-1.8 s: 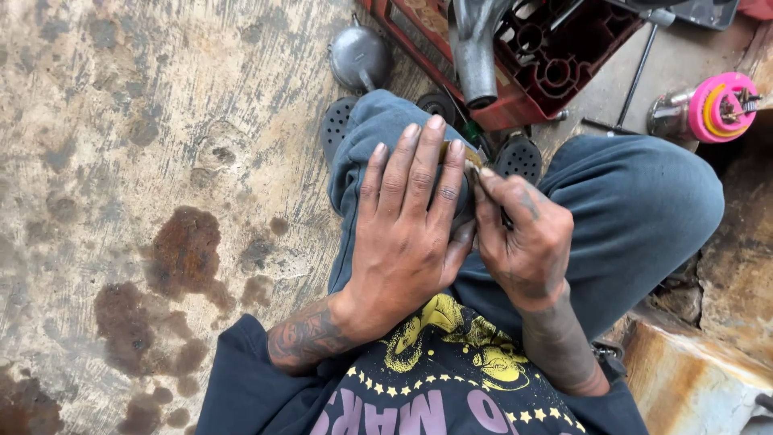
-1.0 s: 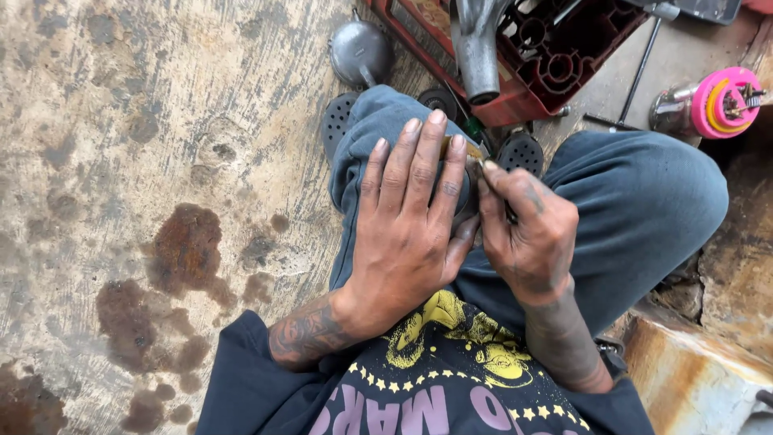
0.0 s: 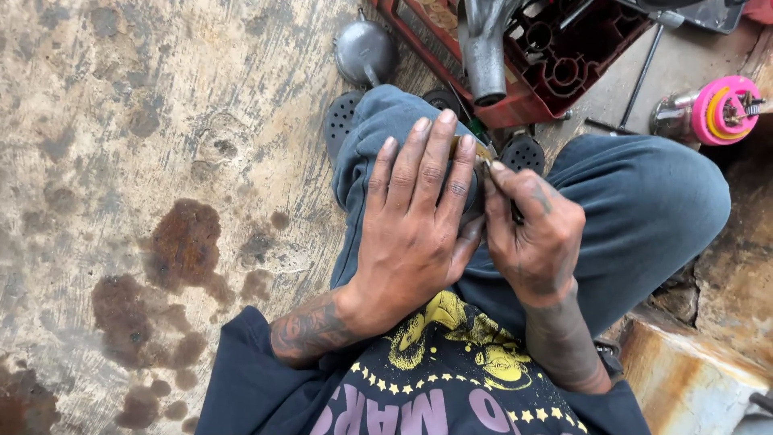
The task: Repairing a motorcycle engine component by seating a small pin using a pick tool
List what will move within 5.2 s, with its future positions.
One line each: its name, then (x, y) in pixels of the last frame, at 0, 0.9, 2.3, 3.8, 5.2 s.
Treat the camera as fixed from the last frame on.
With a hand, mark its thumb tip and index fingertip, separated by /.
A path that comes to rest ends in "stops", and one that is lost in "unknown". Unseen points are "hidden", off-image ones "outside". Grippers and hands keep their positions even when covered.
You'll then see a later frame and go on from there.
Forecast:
small metal pick tool: (489, 166) (492, 160) (497, 186) (499, 184) (502, 190)
metal engine component with brown gasket residue: (471, 173) (473, 173) (478, 175) (479, 176) (484, 184)
right hand: (492, 183)/(491, 176) (493, 175)/(492, 170) (497, 204)/(500, 192) (498, 202)/(501, 190) (501, 206)/(504, 196)

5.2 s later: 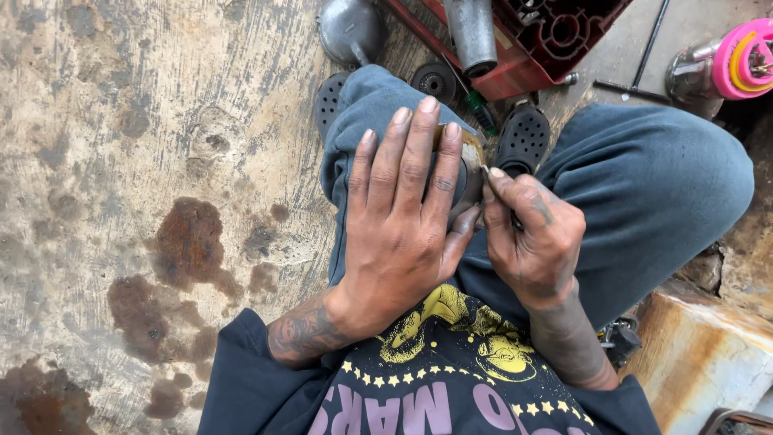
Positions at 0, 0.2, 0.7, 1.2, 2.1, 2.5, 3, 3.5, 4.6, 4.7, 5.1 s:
left hand: (476, 201)/(455, 129) (472, 200)/(454, 129) (471, 199)/(453, 130) (472, 199)/(454, 130) (474, 198)/(454, 128) (476, 208)/(457, 131) (471, 217)/(454, 133) (475, 205)/(453, 129) (473, 193)/(454, 121) stops

